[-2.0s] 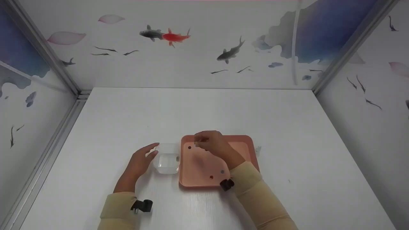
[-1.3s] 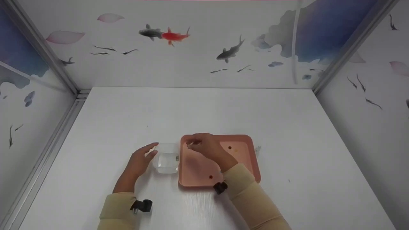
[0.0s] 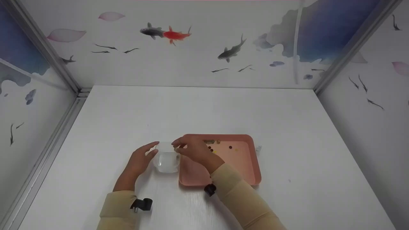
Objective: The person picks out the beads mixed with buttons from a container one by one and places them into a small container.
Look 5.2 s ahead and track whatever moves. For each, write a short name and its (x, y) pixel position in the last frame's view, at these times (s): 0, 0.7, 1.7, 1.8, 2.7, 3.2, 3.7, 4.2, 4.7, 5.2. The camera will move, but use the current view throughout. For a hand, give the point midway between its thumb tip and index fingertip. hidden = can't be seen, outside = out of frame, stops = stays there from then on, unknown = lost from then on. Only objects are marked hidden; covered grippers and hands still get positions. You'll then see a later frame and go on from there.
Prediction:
greenish glass bead: (174, 148) (169, 151) (167, 154) (168, 154) (163, 155) stops
right hand: (178, 148) (173, 151) (170, 155) (170, 154) (171, 150) (172, 148) (178, 147) (186, 145) (194, 140) (201, 136)

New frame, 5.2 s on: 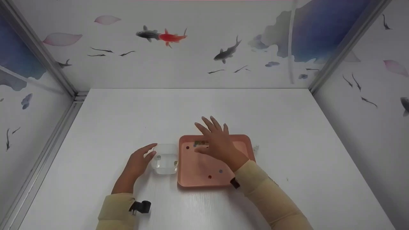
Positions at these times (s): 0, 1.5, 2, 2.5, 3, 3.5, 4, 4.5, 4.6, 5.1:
right hand: (198, 137) (215, 133) (217, 131) (219, 130) (221, 128) (221, 129) (221, 130) (219, 133) stops

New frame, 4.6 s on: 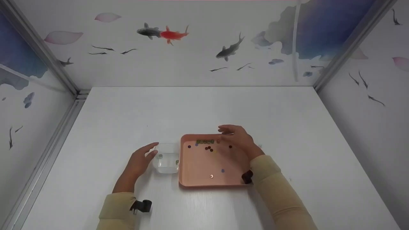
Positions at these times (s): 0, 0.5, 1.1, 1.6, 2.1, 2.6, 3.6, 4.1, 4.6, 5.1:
right hand: (221, 132) (221, 135) (221, 139) (221, 142) (220, 143) (221, 143) (223, 144) (223, 143) (222, 143) (220, 141)

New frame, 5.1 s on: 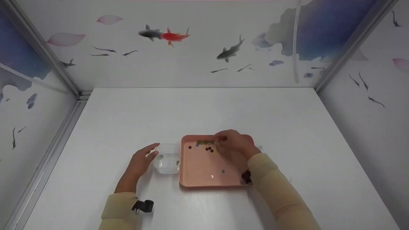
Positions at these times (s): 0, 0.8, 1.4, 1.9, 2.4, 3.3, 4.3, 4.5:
yellowish glass bead: (217, 142) (213, 141) (209, 140) (205, 139) (199, 140) (186, 144) (172, 151) (170, 152)
right hand: (220, 142) (215, 140) (210, 137) (205, 136) (200, 137) (188, 142) (174, 150) (173, 151)

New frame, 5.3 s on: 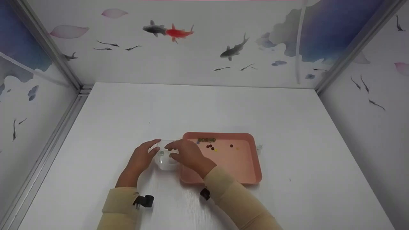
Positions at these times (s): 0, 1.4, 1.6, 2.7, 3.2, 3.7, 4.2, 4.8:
yellowish glass bead: (170, 153) hidden hidden (169, 168) stops

